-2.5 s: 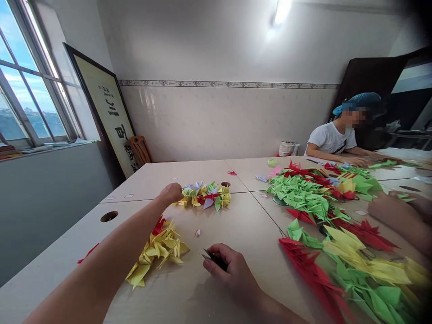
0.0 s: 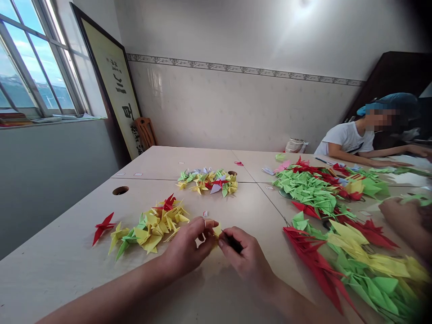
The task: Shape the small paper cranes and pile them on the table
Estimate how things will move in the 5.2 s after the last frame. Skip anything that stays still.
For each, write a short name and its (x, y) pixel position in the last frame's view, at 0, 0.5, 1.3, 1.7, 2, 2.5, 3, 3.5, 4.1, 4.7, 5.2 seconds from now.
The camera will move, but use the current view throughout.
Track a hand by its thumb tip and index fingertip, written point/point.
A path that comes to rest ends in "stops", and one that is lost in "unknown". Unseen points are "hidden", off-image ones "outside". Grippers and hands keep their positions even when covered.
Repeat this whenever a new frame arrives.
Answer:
black tweezers: (232, 242) (229, 243) (231, 237) (228, 240) (226, 240) (235, 231) (226, 241) (232, 237) (230, 242) (234, 239) (235, 238)
small yellow paper crane: (182, 184) (182, 184) (182, 184) (182, 184) (185, 182) (211, 219) (209, 227) (208, 226) (212, 222) (216, 225) (214, 228)
left hand: (212, 237)/(217, 228) (208, 231)/(213, 221) (174, 205)/(182, 205) (173, 180)/(174, 178) (187, 187)/(187, 185) (214, 221)/(215, 219) (212, 235)/(217, 233) (210, 220)/(207, 221) (208, 218)/(211, 218) (213, 224)/(210, 224) (220, 234)/(215, 229)
right hand: (220, 241)/(219, 243) (217, 241)/(219, 251) (220, 237)/(217, 239) (218, 239)/(216, 243) (217, 241)/(215, 243) (228, 231)/(223, 218) (221, 241)/(213, 231) (223, 235)/(218, 228) (223, 240)/(215, 231) (224, 235)/(216, 228) (223, 236)/(222, 229)

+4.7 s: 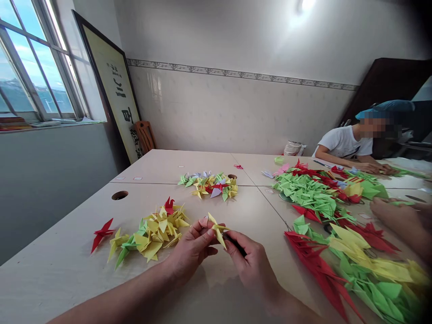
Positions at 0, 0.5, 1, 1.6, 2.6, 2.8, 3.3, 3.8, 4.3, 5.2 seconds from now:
black tweezers: (236, 245) (238, 243) (234, 246) (234, 249) (238, 245) (240, 242) (238, 254) (234, 258) (239, 254) (234, 259)
small yellow paper crane: (218, 230) (217, 233) (218, 236) (219, 240) (220, 237) (208, 224) (215, 241) (214, 250) (218, 257) (214, 249)
left hand: (215, 230)/(212, 229) (222, 239)/(217, 235) (219, 242)/(219, 239) (222, 245)/(223, 236) (218, 239)/(217, 242) (209, 224)/(208, 225) (220, 245)/(221, 231) (210, 253)/(220, 243) (219, 248)/(214, 249) (211, 237)/(213, 232)
right hand: (227, 241)/(218, 233) (226, 242)/(224, 235) (223, 247)/(221, 240) (223, 248)/(218, 241) (224, 244)/(221, 239) (225, 237)/(222, 237) (226, 251)/(220, 233) (223, 258)/(216, 244) (226, 247)/(220, 252) (222, 254)/(215, 247)

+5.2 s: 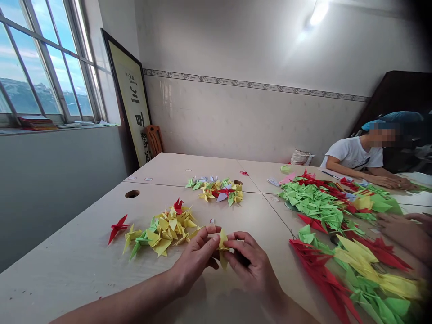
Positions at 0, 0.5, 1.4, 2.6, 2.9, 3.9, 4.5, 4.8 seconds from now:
black tweezers: (241, 258) (243, 255) (241, 249) (246, 239) (242, 245) (246, 240) (241, 246) (241, 248)
small yellow paper crane: (207, 194) (207, 194) (207, 194) (226, 233) (226, 239) (220, 226) (224, 231) (225, 233)
left hand: (221, 235)/(221, 232) (230, 248)/(223, 251) (174, 189)/(174, 190) (221, 229)/(226, 228) (222, 234)/(229, 233) (222, 228)/(216, 221) (227, 238)/(222, 231) (225, 239)/(225, 233)
right hand: (229, 253)/(223, 245) (229, 252)/(226, 244) (227, 244)/(225, 247) (240, 235)/(233, 224) (236, 242)/(228, 233) (238, 237)/(230, 229) (235, 243)/(226, 235) (233, 244)/(223, 238)

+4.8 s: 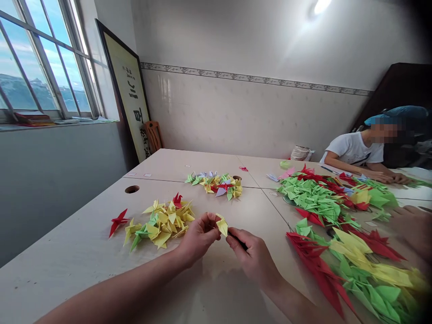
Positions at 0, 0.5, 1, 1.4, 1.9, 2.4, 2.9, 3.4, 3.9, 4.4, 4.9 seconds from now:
black tweezers: (238, 240) (241, 234) (237, 236) (237, 237) (236, 238) (238, 234) (245, 228) (243, 233) (249, 238) (243, 234) (239, 237)
small yellow paper crane: (222, 226) (219, 223) (164, 194) hidden hidden hidden hidden hidden hidden hidden hidden
small yellow paper crane: hidden hidden hidden hidden hidden hidden (226, 210) (228, 218) (233, 223) (223, 228) (225, 233)
left hand: (222, 232)/(222, 226) (220, 226)/(223, 219) (159, 196)/(168, 194) (163, 197)/(168, 192) (174, 189)/(176, 184) (218, 202)/(217, 198) (222, 211)/(224, 205) (226, 228)/(233, 226) (228, 244)/(241, 246) (222, 233)/(224, 225) (219, 233)/(226, 214)
right hand: (229, 236)/(220, 231) (231, 230)/(228, 225) (229, 234)/(225, 231) (228, 234)/(225, 230) (228, 236)/(223, 232) (231, 232)/(225, 234) (238, 222)/(230, 223) (235, 227)/(227, 230) (239, 221)/(236, 221) (232, 230)/(229, 229) (230, 233)/(227, 240)

